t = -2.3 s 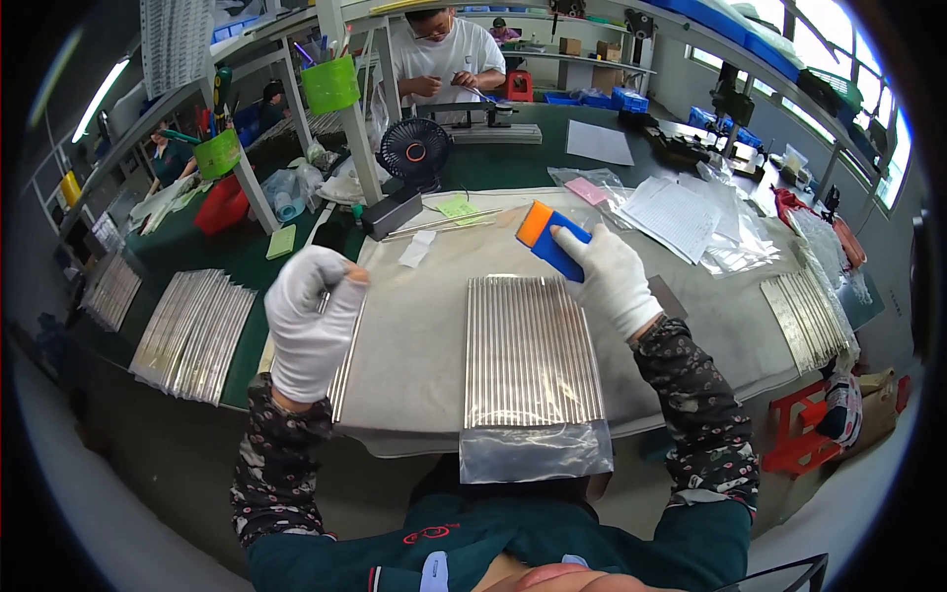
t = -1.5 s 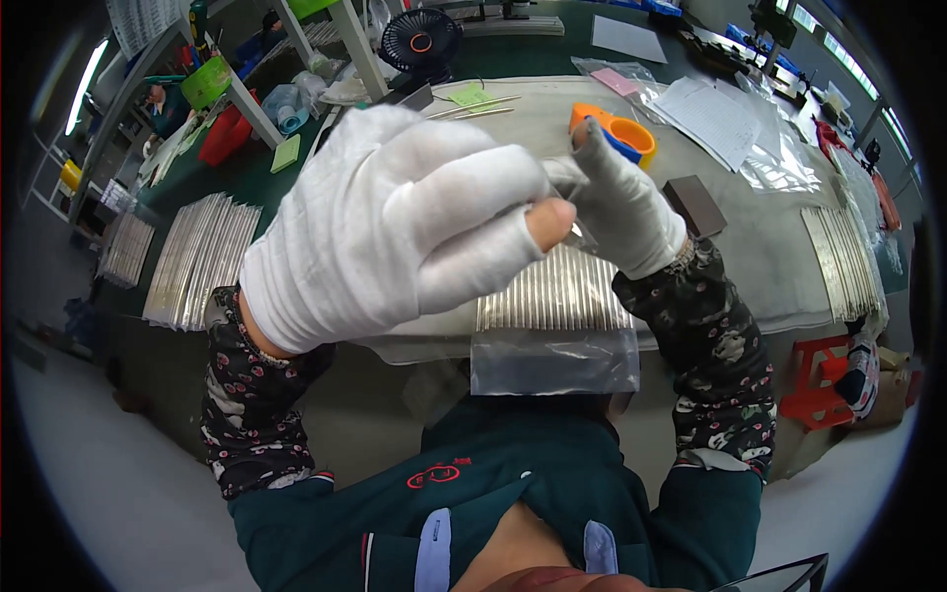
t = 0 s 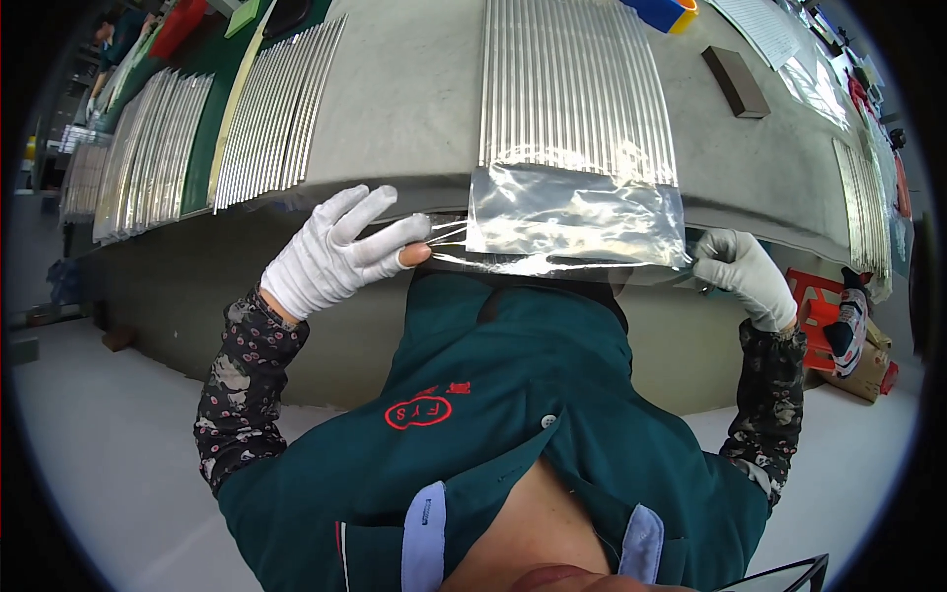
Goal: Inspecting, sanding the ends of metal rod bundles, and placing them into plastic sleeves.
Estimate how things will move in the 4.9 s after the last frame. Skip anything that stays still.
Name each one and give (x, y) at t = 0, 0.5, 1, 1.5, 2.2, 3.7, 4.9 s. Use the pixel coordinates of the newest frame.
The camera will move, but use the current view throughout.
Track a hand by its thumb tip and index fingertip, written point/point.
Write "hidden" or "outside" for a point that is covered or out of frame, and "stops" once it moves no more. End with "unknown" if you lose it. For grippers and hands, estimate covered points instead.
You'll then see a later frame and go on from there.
plastic sleeve filled with metal rods: (574, 126) (574, 126) (576, 125) (581, 141) (588, 140) (578, 139) (588, 161)
strip of clear tape: (555, 265) (563, 261) (569, 266) (558, 295) (570, 247) (567, 212) hidden
left hand: (396, 253)/(432, 242) (391, 262)/(374, 196) (479, 224)/(504, 209) (452, 254)/(468, 248) (427, 223)/(400, 216) (456, 189)/(446, 189) (562, 227)/(577, 206)
right hand: (693, 268)/(702, 276) (737, 239)/(732, 261) (654, 250)/(659, 225) (669, 271)/(672, 270) (713, 252)/(723, 254) (642, 218)/(613, 210) (663, 235)/(632, 200)

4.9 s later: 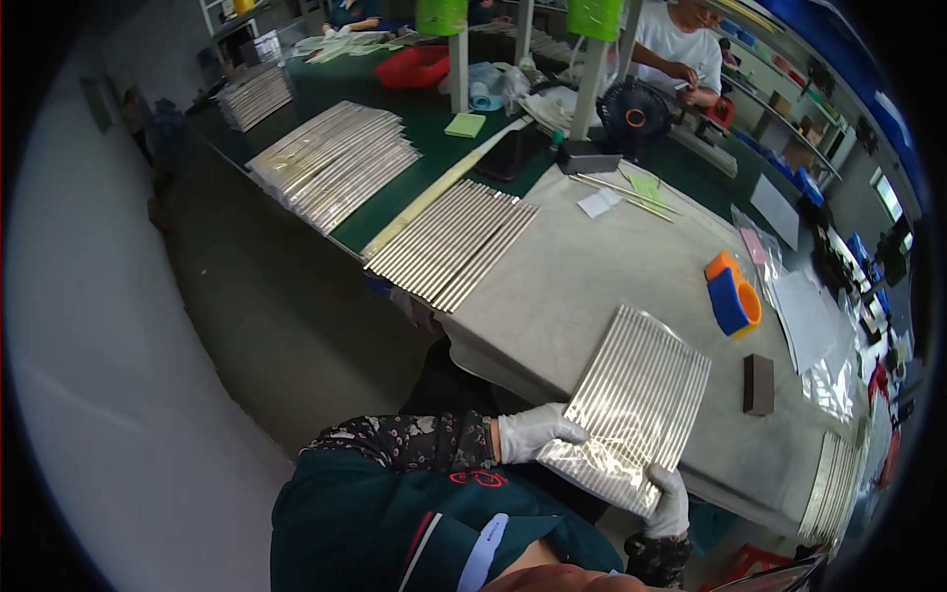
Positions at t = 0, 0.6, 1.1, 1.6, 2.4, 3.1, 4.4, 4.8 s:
plastic sleeve filled with metal rods: (632, 407) (614, 384) (348, 154) (311, 148) (318, 155) (330, 151) stops
brown sanding block: (758, 385) (758, 385) (758, 385) (758, 385) (758, 385) (796, 333) (793, 317) (793, 317)
large bundle of metal rods: hidden hidden hidden hidden hidden (832, 484) (815, 459) (782, 431)
left hand: (589, 441)/(605, 431) (544, 412)/(578, 397) (266, 144)/(305, 136) (258, 170)/(251, 161) (243, 156)/(249, 162) (656, 282)/(671, 265) (688, 416)/(719, 389) (712, 469)/(750, 442)
right hand: (652, 475)/(643, 443) (647, 442)/(637, 421) (396, 148)/(389, 153) (304, 150)/(301, 158) (597, 318)/(587, 314) (773, 354)/(797, 348) (813, 455)/(812, 481) (763, 435)/(770, 459)

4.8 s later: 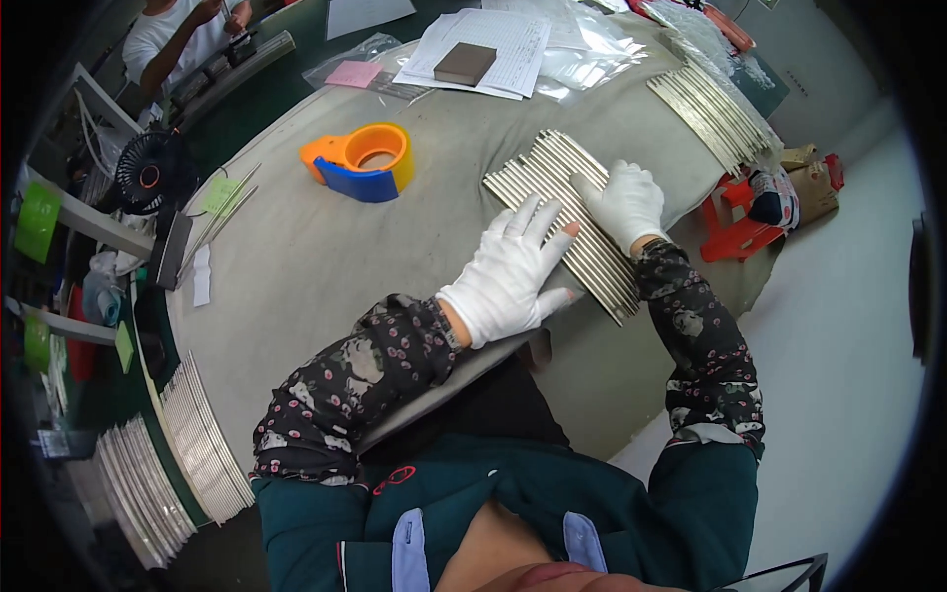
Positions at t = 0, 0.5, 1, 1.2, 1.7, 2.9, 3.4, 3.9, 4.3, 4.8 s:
large bundle of metal rods: (570, 225) (401, 365) (454, 345) (476, 338) (521, 337) (511, 341) (495, 342) (480, 358) (475, 360) (461, 355)
left hand: (559, 295)/(565, 227) (431, 404)/(433, 311) (529, 328)/(537, 250) (533, 300)/(545, 234) (540, 266)/(549, 211) (487, 220)/(485, 166) (465, 294)/(480, 220) (481, 266)/(487, 201) (442, 269)/(444, 205) (453, 317)/(463, 244)
right hand: (578, 181)/(617, 182) (448, 311)/(461, 288) (563, 235)/(553, 221) (595, 246)/(582, 230) (646, 339)/(643, 292) (575, 407)/(568, 407) (557, 443)/(559, 439) (537, 463)/(534, 453) (527, 447)/(512, 431) (513, 488)/(496, 477)

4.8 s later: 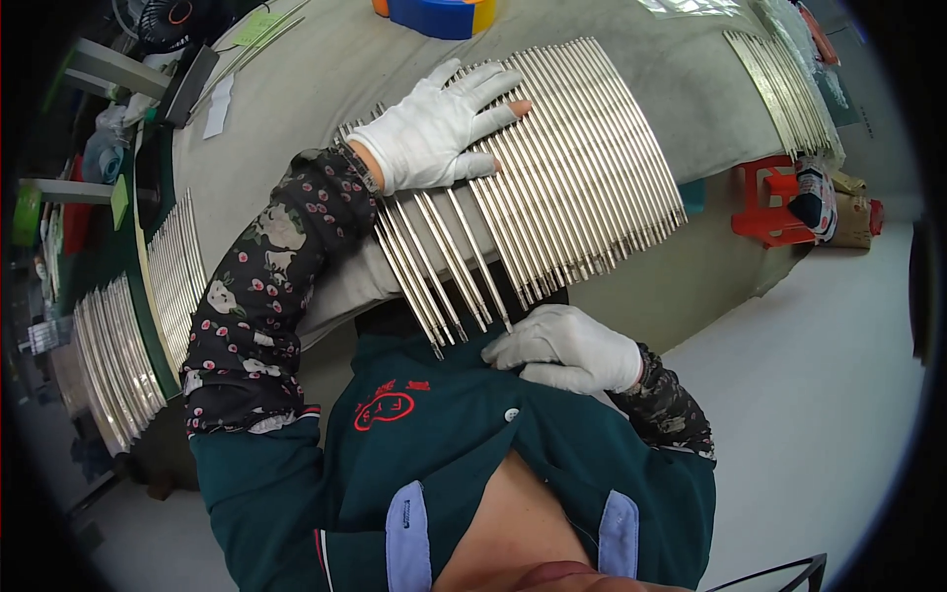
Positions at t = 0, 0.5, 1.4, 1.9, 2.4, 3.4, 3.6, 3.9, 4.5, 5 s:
left hand: (502, 171)/(527, 101) (406, 191)/(428, 114) (445, 143)/(457, 84) unknown
right hand: (527, 380)/(509, 365) (513, 383)/(490, 369) (502, 367)/(466, 334) (518, 365)/(485, 330) (499, 369)/(468, 335) (524, 364)/(499, 333) (529, 363)/(506, 330) (556, 350)/(536, 314) (580, 345)/(559, 310) (699, 245)/(700, 212)

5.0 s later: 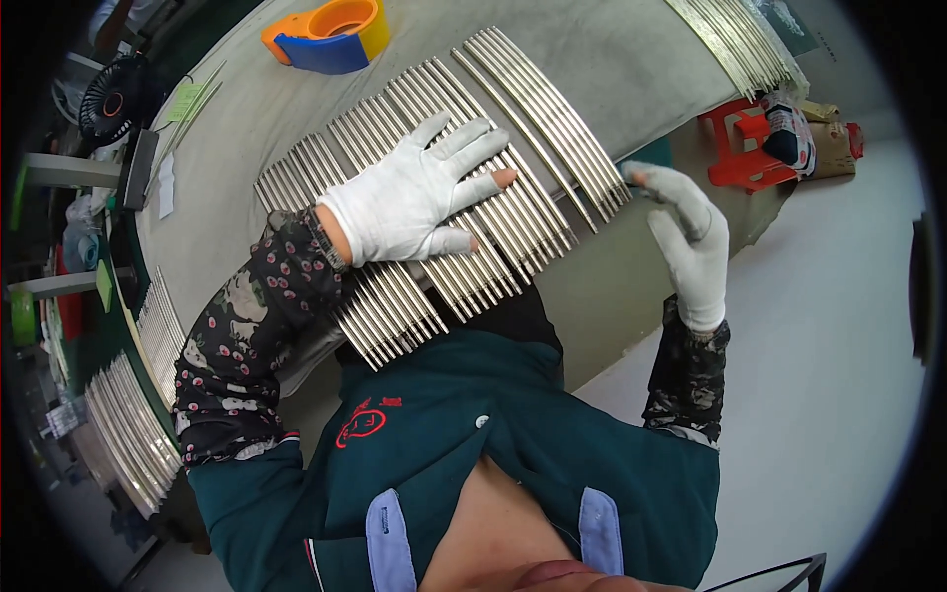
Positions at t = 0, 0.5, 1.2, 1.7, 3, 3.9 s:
brown sanding block: hidden outside (555, 8) (634, 90) outside outside
large bundle of metal rods: (451, 200) (440, 199) (455, 197) (447, 203) (443, 204) (483, 212)
small bunch of metal rods: hidden hidden hidden hidden (633, 54) (573, 143)
left hand: (476, 248)/(507, 170) (517, 166)/(529, 97) (559, 184)/(549, 145) (540, 157)/(548, 105) (511, 173)/(528, 116) (519, 70)/(517, 26)
right hand: (646, 221)/(640, 187) (557, 129)/(551, 113) outside (637, 144)/(637, 84) (630, 69)/(655, 74) (676, 228)/(671, 188)

